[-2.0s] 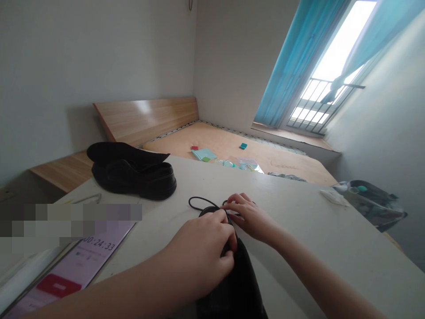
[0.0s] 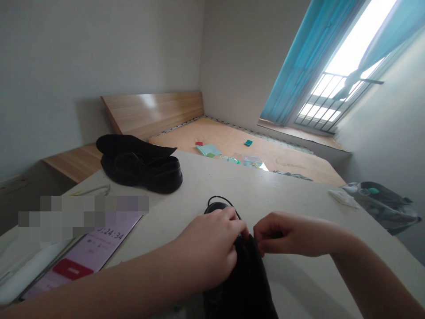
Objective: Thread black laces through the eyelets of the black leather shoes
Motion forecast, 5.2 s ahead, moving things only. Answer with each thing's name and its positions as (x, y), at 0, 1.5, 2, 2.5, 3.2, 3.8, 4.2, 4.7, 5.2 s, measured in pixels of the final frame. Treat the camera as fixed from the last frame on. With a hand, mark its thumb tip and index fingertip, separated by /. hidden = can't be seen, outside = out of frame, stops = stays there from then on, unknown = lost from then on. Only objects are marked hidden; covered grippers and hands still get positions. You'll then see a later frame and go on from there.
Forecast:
black shoelace: (227, 203) (206, 199) (237, 205) (232, 220) (232, 181) (239, 230) (225, 217) (230, 219) (230, 219)
black leather shoe: (242, 270) (236, 265) (236, 265) (236, 265) (236, 265) (233, 274) (227, 268) stops
right hand: (257, 250)/(264, 258) (361, 157)/(345, 181) unknown

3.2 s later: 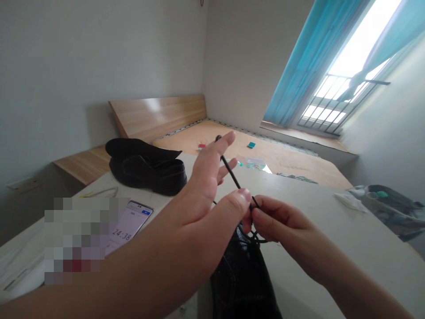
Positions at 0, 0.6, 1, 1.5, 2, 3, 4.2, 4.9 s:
black shoelace: (238, 184) (245, 232) (230, 219) (235, 222) (235, 221) (244, 223) (275, 215) (279, 249)
black leather shoe: (242, 273) (238, 275) (232, 269) (232, 270) (231, 267) (246, 271) (263, 282) (248, 272)
left hand: (235, 186)/(237, 136) (230, 225)/(231, 241) (206, 222)/(198, 236) (202, 241)/(196, 257) (206, 242)/(204, 257) (228, 231)/(224, 245) (270, 216)/(294, 220) (238, 223)/(253, 221)
right hand: (247, 209)/(246, 224) (238, 234)/(235, 231) (228, 248)/(232, 243) (233, 270)/(220, 256) (230, 263)/(218, 258) (250, 224)/(243, 231) (266, 214)/(257, 216) (297, 233)/(316, 256)

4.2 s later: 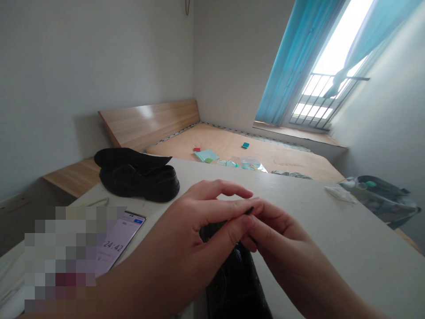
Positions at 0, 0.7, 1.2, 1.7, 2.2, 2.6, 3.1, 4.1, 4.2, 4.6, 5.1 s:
black shoelace: (250, 213) (264, 245) (289, 283) (275, 207) (274, 199) (276, 204) (263, 192) (237, 237) (237, 239) (233, 243) (246, 245)
black leather shoe: (236, 277) (233, 271) (240, 269) (234, 270) (234, 265) (225, 269) (225, 269) (225, 269) (225, 269) (225, 269) (234, 269)
left hand: (245, 215)/(267, 216) (222, 223)/(237, 221) (234, 271)/(248, 236) (241, 274)/(253, 246) (240, 241)/(246, 204) (268, 247)/(266, 274) (228, 183)/(227, 210) (187, 138)/(173, 170) (188, 150)/(182, 169) (207, 251)/(187, 272) (230, 263)/(233, 265)
right hand: (241, 213)/(234, 215) (279, 229)/(298, 249) unknown

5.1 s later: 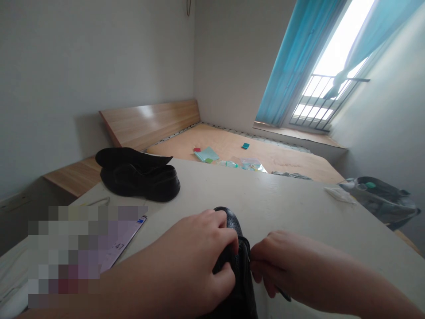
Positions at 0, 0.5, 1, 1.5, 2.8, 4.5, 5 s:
black shoelace: (246, 245) (277, 278) (252, 230) (242, 255) (215, 234) hidden hidden
black leather shoe: (234, 268) (237, 271) (225, 283) (225, 283) (221, 267) (230, 269) (232, 271)
left hand: (230, 262)/(233, 263) (241, 264)/(241, 272) (244, 228)/(239, 244) (204, 241)/(194, 261) (198, 234)/(203, 242) (242, 273)/(251, 245) (252, 264)/(255, 239)
right hand: (271, 272)/(268, 294) (259, 275)/(268, 292) (252, 239)/(260, 265) (257, 230)/(247, 245) (220, 274)/(215, 264) unknown

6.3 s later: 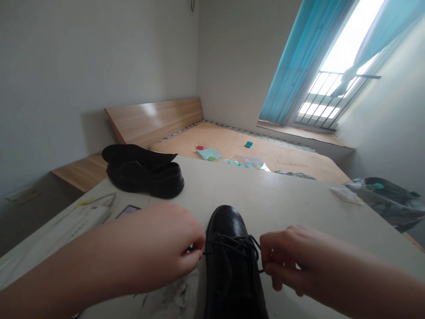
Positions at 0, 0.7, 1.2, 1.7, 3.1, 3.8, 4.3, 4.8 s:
black shoelace: (236, 244) (234, 245) (236, 244) (240, 247) (265, 233) (268, 230) (257, 229) (248, 263)
black leather shoe: (232, 266) (232, 266) (233, 267) (237, 269) (239, 283) (239, 283) (235, 269) (238, 269)
left hand: (197, 247)/(184, 272) (213, 258)/(204, 287) (207, 263)/(224, 260) (222, 271)/(232, 273) (277, 245)/(264, 254) (265, 229)/(274, 241) (239, 303)/(239, 229) outside/(233, 224)
right hand: (277, 265)/(276, 284) (269, 282)/(254, 280) (254, 294)/(251, 271) (259, 287)/(258, 280) (269, 251)/(283, 259) (254, 234)/(238, 235) (258, 233)/(275, 299) (353, 225)/(351, 300)

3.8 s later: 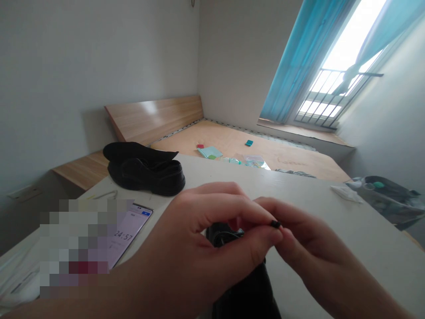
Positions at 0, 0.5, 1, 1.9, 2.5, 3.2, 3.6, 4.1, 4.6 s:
black shoelace: (274, 225) (262, 225) (252, 258) (273, 248) (250, 239) (240, 233) (239, 238) (243, 236) (252, 233)
black leather shoe: (244, 282) (238, 265) (240, 265) (244, 266) (241, 268) stops
left hand: (271, 225)/(280, 237) (242, 298)/(241, 226) (246, 317)/(235, 221) (254, 310)/(249, 247) (240, 242)/(230, 246) (230, 237)/(222, 243) (228, 243)/(218, 251) (227, 273)/(230, 246) (231, 291)/(239, 243)
right hand: (260, 230)/(243, 230) (264, 228)/(279, 293) (361, 219)/(357, 294) (287, 204)/(290, 243) (255, 227)/(253, 248) (243, 234)/(245, 253) (261, 244)/(245, 258) (247, 242)/(251, 273) (242, 202)/(252, 235)

